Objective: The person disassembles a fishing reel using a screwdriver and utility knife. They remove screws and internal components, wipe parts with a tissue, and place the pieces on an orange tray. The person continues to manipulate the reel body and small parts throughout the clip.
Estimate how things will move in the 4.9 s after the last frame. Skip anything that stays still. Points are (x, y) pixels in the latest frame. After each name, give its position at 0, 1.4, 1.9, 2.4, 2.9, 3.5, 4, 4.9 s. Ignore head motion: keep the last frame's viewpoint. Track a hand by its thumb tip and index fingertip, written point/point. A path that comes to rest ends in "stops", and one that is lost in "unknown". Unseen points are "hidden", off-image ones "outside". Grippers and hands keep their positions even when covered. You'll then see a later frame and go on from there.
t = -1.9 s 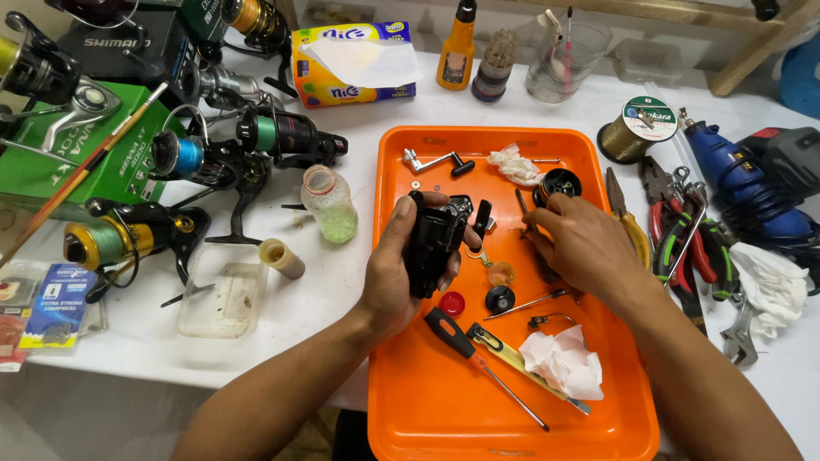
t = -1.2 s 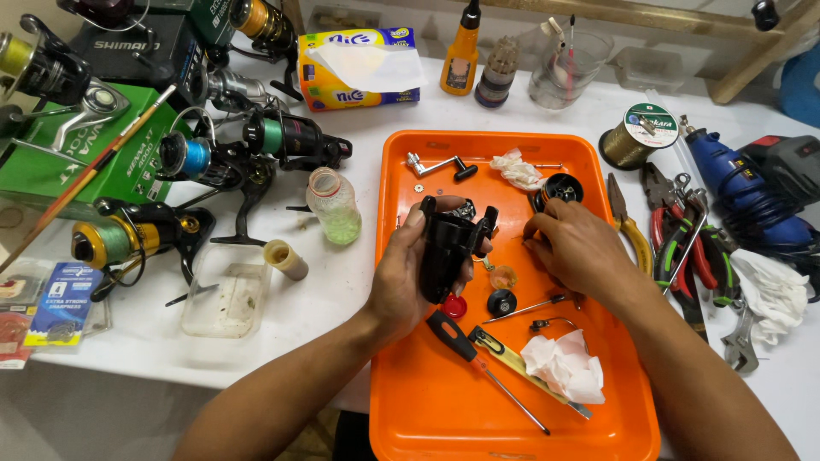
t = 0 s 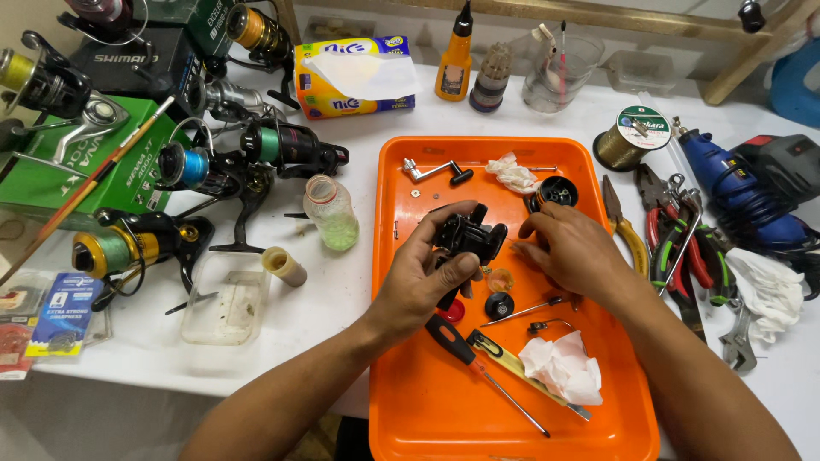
black fishing reel body: (461, 246) (389, 234) (430, 375) (444, 380) (448, 377) (430, 365) stops
small jar of yellow grease: (500, 280) (500, 280) (500, 280) (499, 282) (497, 282) (514, 279) (483, 252) (444, 199)
left hand: (472, 259)/(468, 204) (348, 197)/(406, 180) (455, 441)/(468, 350) (463, 430)/(476, 367) (456, 417)/(481, 373) (490, 284)/(483, 270) (472, 258)/(483, 232) (433, 201)/(441, 182)
right hand: (525, 248)/(530, 237) (543, 240)/(543, 221) (552, 234)/(551, 217) (488, 290)/(525, 279) (499, 280)/(520, 277) (514, 300)/(524, 263) (526, 280)/(542, 202) (534, 282)/(536, 274)

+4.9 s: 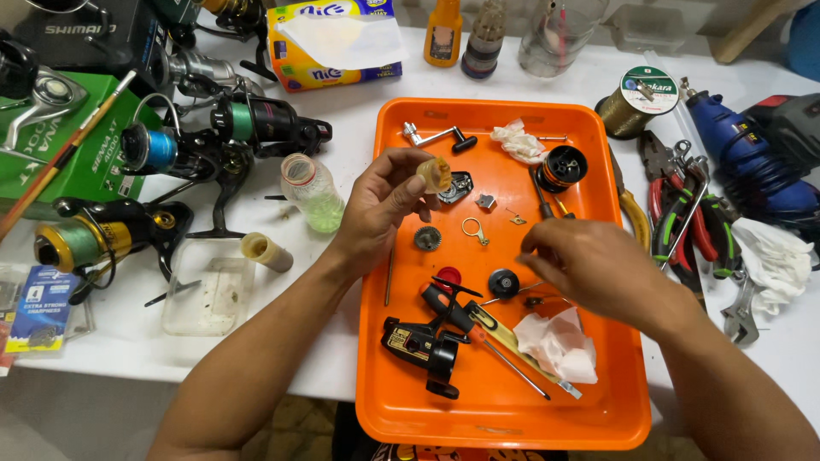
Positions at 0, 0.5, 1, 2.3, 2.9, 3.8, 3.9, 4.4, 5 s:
small jar of yellow grease: (433, 175) (405, 182) (413, 185) (469, 292) (409, 281) (409, 202) (398, 198) stops
black reel spool: (561, 169) (561, 169) (561, 169) (561, 169) (561, 169) (569, 150) (587, 120) (557, 158) (553, 161)
loosely crumpled white tissue: (556, 344) (556, 344) (556, 344) (556, 344) (556, 344) (556, 344) (556, 344) (556, 344) (581, 336)
left hand: (420, 178)/(429, 156) (378, 184)/(405, 175) (387, 183)/(411, 180) (460, 300)/(472, 272) (391, 286)/(411, 262) (385, 199)/(410, 194) (373, 194)/(401, 193) stops
right hand: (530, 260)/(532, 252) (578, 185)/(592, 195) (679, 132)/(724, 82) (557, 181)/(561, 165) (601, 233)/(619, 202) (562, 177)/(563, 130) (583, 145)/(588, 95) (552, 185)/(564, 128) (611, 302)/(566, 275)

